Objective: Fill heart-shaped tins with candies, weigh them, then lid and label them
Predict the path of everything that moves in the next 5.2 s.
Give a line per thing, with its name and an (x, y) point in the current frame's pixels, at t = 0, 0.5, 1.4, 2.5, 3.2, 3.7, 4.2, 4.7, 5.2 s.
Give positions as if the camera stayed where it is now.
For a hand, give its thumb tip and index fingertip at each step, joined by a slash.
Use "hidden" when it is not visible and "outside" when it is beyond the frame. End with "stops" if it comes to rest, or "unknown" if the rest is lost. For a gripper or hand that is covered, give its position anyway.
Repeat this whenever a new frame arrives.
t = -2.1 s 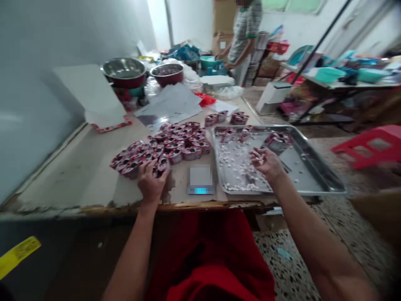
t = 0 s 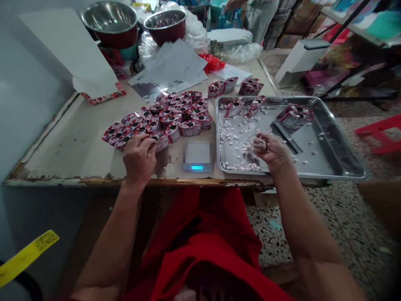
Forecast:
red patterned candy container: (159, 141) (198, 150) (189, 150) (226, 134) (223, 133) (205, 130) (196, 146) stops
handful of white candies: (260, 144) (259, 144) (235, 135) hidden hidden hidden hidden hidden hidden
left hand: (159, 145)/(158, 143) (193, 152)/(193, 144) (162, 159)/(159, 149) (221, 132)/(224, 126) (219, 137)/(225, 132) (213, 135)/(203, 125) (166, 156)/(159, 145) (134, 169)/(133, 162) (182, 155)/(174, 138)
right hand: (255, 134)/(260, 135) (256, 138)/(260, 135) (228, 130)/(230, 127) (232, 129)/(233, 127) (242, 135)/(239, 135) (238, 141)/(239, 136) (276, 150)/(272, 148) (242, 152)/(250, 144) (247, 153)/(246, 152)

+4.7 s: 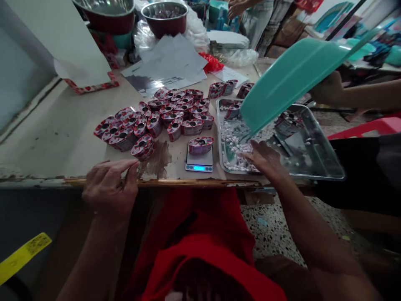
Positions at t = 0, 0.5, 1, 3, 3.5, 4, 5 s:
red patterned candy container: (143, 147) (143, 147) (143, 147) (143, 147) (143, 147) (143, 147) (225, 131)
left hand: (137, 168)/(137, 161) (186, 155)/(179, 136) (190, 156)/(185, 142) unknown
right hand: (241, 153)/(249, 145) (247, 154)/(246, 153) (230, 149)/(228, 148) (224, 134)/(230, 130) (258, 133)/(261, 140) (235, 138)/(239, 140) (233, 135)/(237, 132)

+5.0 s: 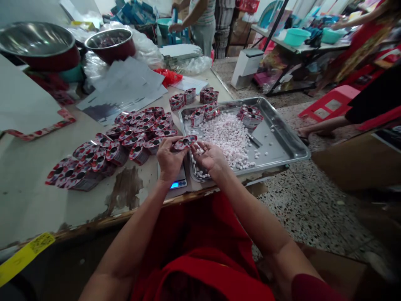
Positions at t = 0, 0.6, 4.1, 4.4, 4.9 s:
red patterned candy container: (185, 144) (165, 166) hidden hidden hidden
left hand: (188, 146)/(182, 139) (147, 169)/(141, 161) (67, 190)/(72, 171) (141, 173)/(138, 153) (168, 174)/(160, 151)
right hand: (198, 144)/(201, 140) (191, 148)/(188, 143) (209, 153)/(212, 155) (217, 143)/(222, 142) (211, 140)/(217, 139)

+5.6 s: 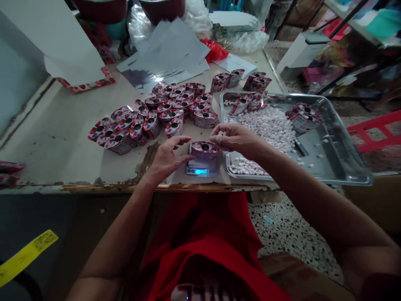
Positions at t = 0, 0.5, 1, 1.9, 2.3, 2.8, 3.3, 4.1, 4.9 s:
red patterned candy container: (204, 150) (204, 150) (204, 150) (204, 150) (203, 149) (204, 152) (204, 152) (203, 149) outside
red patterned candy container: (206, 119) (206, 119) (206, 119) (206, 119) (206, 119) (206, 119) (206, 119) (206, 119) (206, 138)
left hand: (194, 157)/(191, 140) (190, 154)/(184, 138) (183, 150)/(178, 132) (199, 157)/(197, 135) (198, 157)/(195, 137) (191, 158)/(185, 138) (191, 157)/(188, 137) (202, 156)/(199, 138) outside
right hand: (206, 141)/(213, 142) (205, 141)/(209, 141) (251, 140)/(256, 132) (219, 128)/(226, 129) (197, 140)/(206, 142) (212, 128)/(220, 131) (232, 136)/(235, 133) (216, 132)/(215, 134) (205, 141)/(206, 142)

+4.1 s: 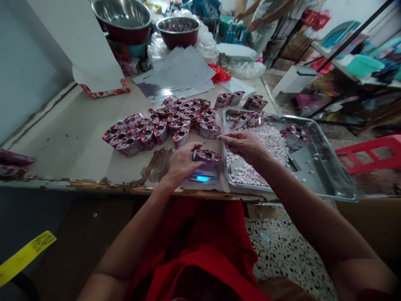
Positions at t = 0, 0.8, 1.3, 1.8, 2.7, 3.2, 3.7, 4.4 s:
red patterned candy container: (207, 157) outside hidden hidden hidden hidden hidden hidden
red patterned candy container: (209, 130) (209, 147) (205, 162) (205, 162) (227, 146) (247, 147) (240, 147) (205, 157)
left hand: (206, 164)/(204, 147) (19, 120)/(5, 118) unknown
right hand: (220, 143)/(219, 145) (210, 150)/(210, 150) (226, 155)/(227, 150) (248, 166)/(250, 163) (261, 134)/(253, 139) unknown

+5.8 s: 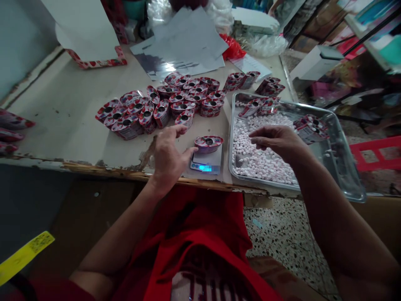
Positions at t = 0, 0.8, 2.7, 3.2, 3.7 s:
red patterned candy container: (208, 144) (218, 132) hidden hidden hidden
red patterned candy container: (184, 120) (184, 120) (184, 120) (184, 120) (229, 139)
left hand: (193, 148)/(187, 131) (218, 135)/(217, 126) unknown
right hand: (248, 140)/(249, 139) (232, 140)/(231, 132) (252, 168)/(248, 157) (267, 139)/(265, 140) (260, 129)/(253, 130)

